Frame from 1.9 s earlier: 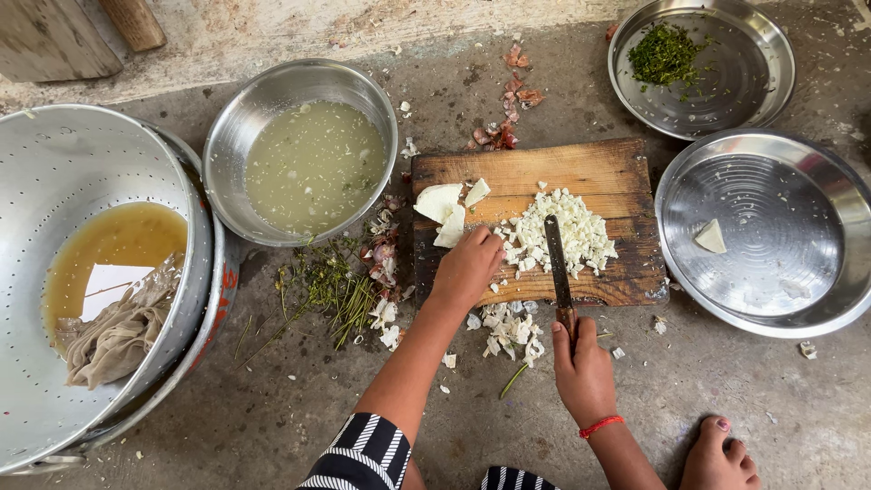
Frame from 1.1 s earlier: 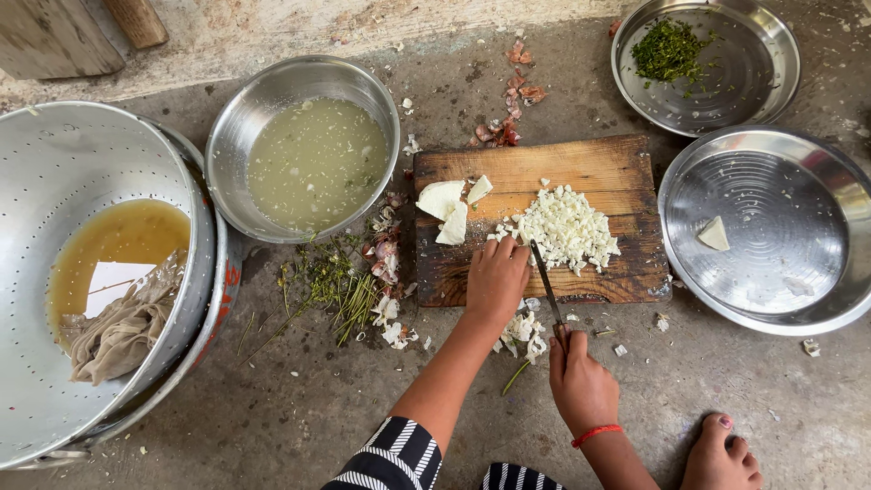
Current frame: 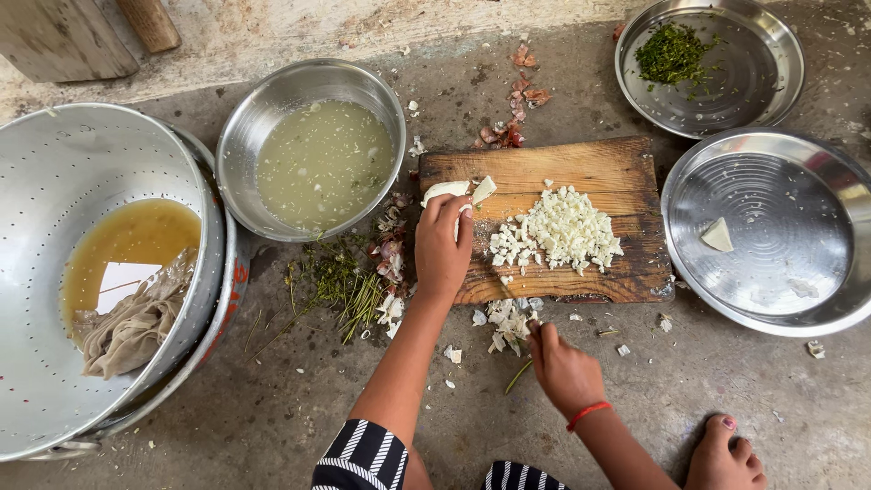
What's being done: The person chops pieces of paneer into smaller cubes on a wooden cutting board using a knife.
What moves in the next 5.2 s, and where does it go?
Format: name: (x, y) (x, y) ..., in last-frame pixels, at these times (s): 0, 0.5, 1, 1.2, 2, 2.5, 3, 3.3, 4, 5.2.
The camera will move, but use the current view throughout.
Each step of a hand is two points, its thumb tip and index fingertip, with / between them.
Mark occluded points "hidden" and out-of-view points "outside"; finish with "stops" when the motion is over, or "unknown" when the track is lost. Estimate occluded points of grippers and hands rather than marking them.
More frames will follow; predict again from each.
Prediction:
knife with wooden handle: (519, 310) (563, 253) (533, 255) (559, 252) (537, 272) (530, 275) (522, 276) (520, 277) (518, 264) (516, 262)
wedge of white paneer: (459, 220) (459, 225) (467, 222) (478, 228) (495, 253) (494, 261) (501, 266) stops
left hand: (467, 212)/(467, 200) (470, 241)/(458, 205) (468, 241)/(470, 206) (479, 244)/(479, 210) (483, 266)/(490, 245) (497, 267)/(476, 238) (500, 265)/(500, 237) (500, 259)/(495, 240) stops
right hand: (527, 340)/(544, 349) (563, 299)/(578, 306) (534, 296)/(550, 306) (559, 295)/(575, 304) (537, 315)/(551, 325) (532, 317)/(548, 328) (525, 317)/(540, 323) (521, 321)/(539, 327) (525, 300)/(545, 309) (526, 293)/(541, 307)

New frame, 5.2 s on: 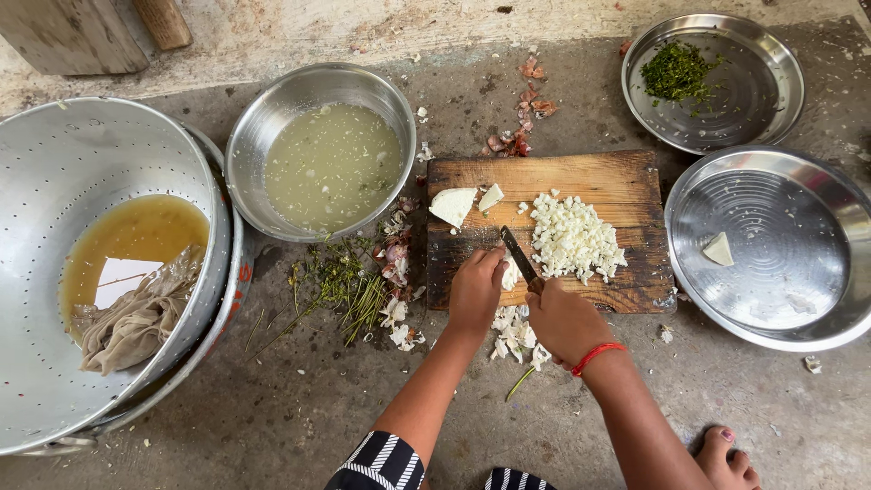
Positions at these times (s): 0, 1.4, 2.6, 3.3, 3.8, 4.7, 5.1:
knife with wooden handle: (524, 267) (541, 257) (537, 280) (518, 279) (522, 284) (517, 265) (520, 289)
wedge of white paneer: (509, 272) (509, 270) (502, 262) (493, 251) (494, 250) (495, 249) (499, 257)
left hand: (505, 263)/(504, 249) (485, 277)/(526, 250) (505, 289)/(506, 276) (502, 283)/(506, 272) (506, 275)/(506, 272) (501, 275)/(505, 269) (499, 274)/(498, 241)
right hand: (534, 298)/(548, 312) (545, 291)/(556, 305) (534, 320)/(550, 329) (514, 319)/(531, 324) (518, 329)/(536, 337) (517, 306)/(534, 310) (518, 333)/(535, 340)

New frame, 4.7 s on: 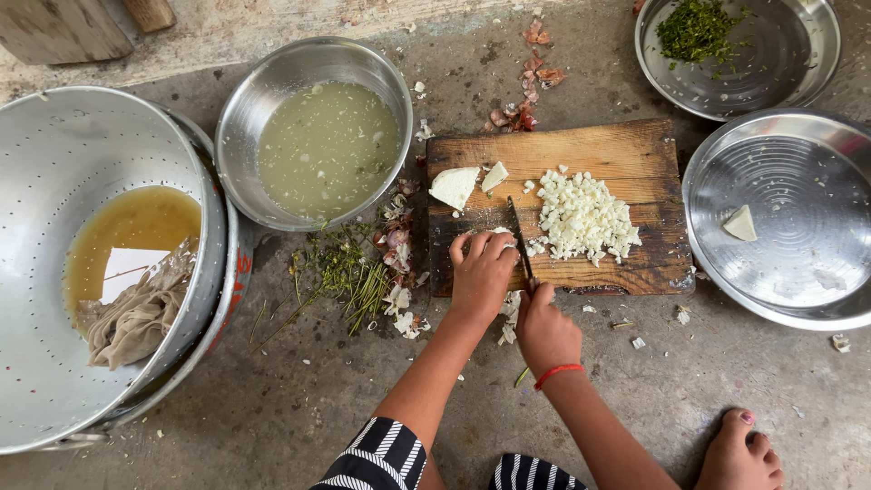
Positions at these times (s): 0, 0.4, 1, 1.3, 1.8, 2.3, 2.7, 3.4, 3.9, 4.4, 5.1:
knife with wooden handle: (523, 252) (527, 277) (520, 266) (517, 248) (538, 262) (513, 250) (519, 278) (514, 264) (512, 265) (542, 261) (517, 273)
left hand: (506, 263)/(510, 256) (504, 262)/(502, 228) (502, 256)/(498, 234) (500, 255)/(499, 233) (502, 257)/(498, 233) (499, 257)/(498, 238) (497, 256)/(497, 233) (496, 257)/(495, 236) (497, 257)/(493, 237) (495, 256)/(491, 229) (494, 254)/(490, 237)
right hand: (523, 295)/(541, 299) (525, 324)/(542, 330) (516, 311)/(533, 320) (517, 293)/(534, 299) (535, 304)/(551, 312) (511, 291)/(529, 298) (519, 323)/(536, 330) (511, 306)/(529, 314) (509, 308)/(527, 316) (539, 307)/(555, 315) (515, 321)/(533, 329)

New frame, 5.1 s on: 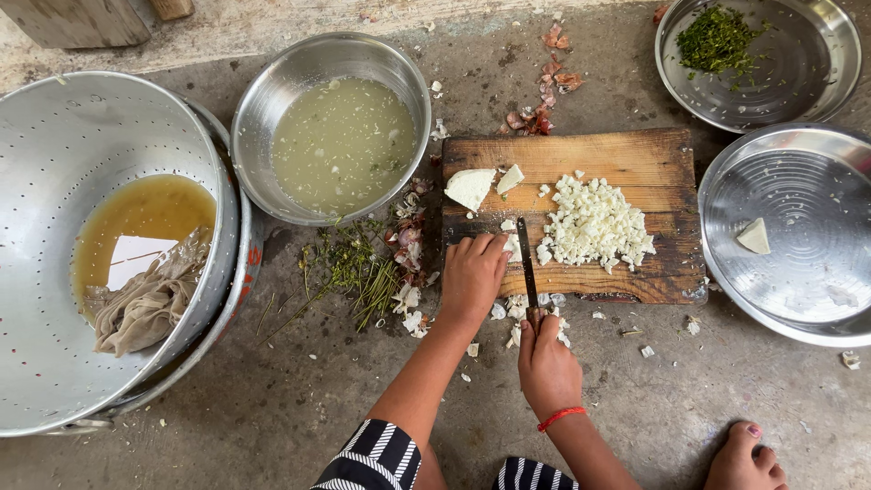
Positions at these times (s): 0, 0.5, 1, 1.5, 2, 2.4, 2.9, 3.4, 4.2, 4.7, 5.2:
knife with wooden handle: (529, 276) (523, 276) (549, 260) (541, 257) (545, 260) (535, 255) (542, 273) (547, 271) (529, 257) (557, 265) (525, 256)
left hand: (507, 256)/(503, 239) (507, 257)/(504, 239) (510, 257)/(506, 237) (447, 268)/(454, 242) (506, 259)/(493, 228) (526, 261)/(505, 228) (518, 256)/(504, 240) (511, 255)/(507, 237) (506, 254)/(508, 238) stops
right hand: (525, 325)/(542, 333) (515, 322)/(532, 329) (542, 306)/(558, 314) (547, 296)/(559, 301) (553, 300)/(568, 306) (546, 298)/(565, 304) (552, 310)/(571, 320) (557, 317)/(575, 323) (536, 304)/(553, 312) (557, 310)/(573, 318) (531, 298)/(549, 306)

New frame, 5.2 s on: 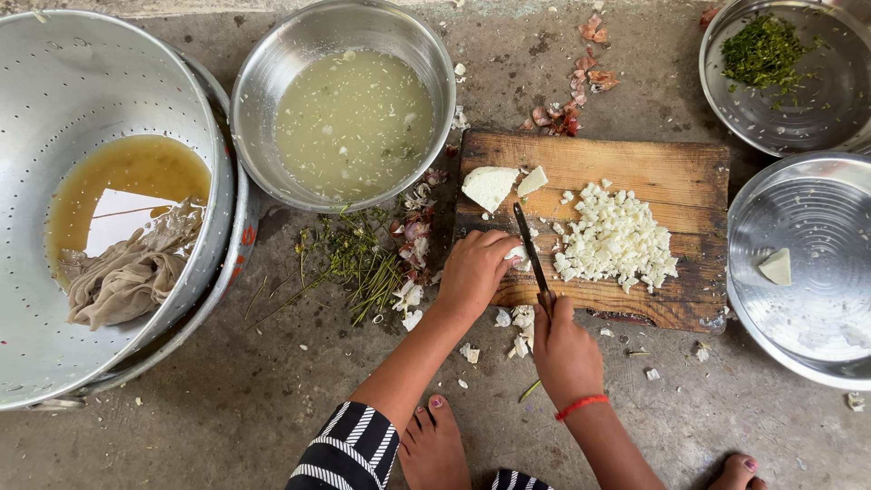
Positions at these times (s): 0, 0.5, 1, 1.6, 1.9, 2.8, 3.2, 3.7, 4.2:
knife with wooden handle: (535, 264) (546, 267) (547, 276) (539, 290) (561, 272) (548, 275) (552, 275) (540, 276) (538, 287)
right hand: (538, 310)/(555, 318) (548, 313)/(565, 321) (544, 328)/(557, 338) (538, 336)/(555, 345) (555, 322)/(567, 330) (544, 327)/(557, 336) (546, 325)/(561, 336) (538, 327)/(553, 333) (533, 337)/(549, 346)

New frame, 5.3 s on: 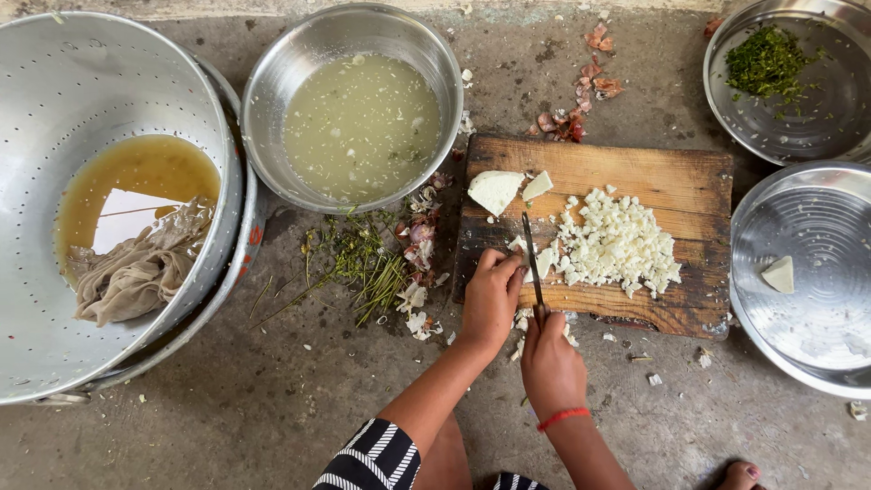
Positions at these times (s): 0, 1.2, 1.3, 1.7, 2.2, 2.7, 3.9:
knife with wooden handle: (535, 274) (538, 289) (536, 289) (530, 284) (528, 270) (598, 289) (565, 292)
left hand: (520, 271)/(519, 258) (520, 269)/(519, 260) (518, 270)/(519, 260) (519, 268)/(520, 260) (511, 270)/(516, 257) (542, 290)/(522, 260) (543, 285)/(538, 252)
right hand: (531, 320)/(546, 327) (537, 343)/(554, 349) (532, 338)/(550, 345) (523, 332)/(538, 339) (528, 315)/(537, 326) (588, 333)/(583, 342) (563, 342)/(580, 353)

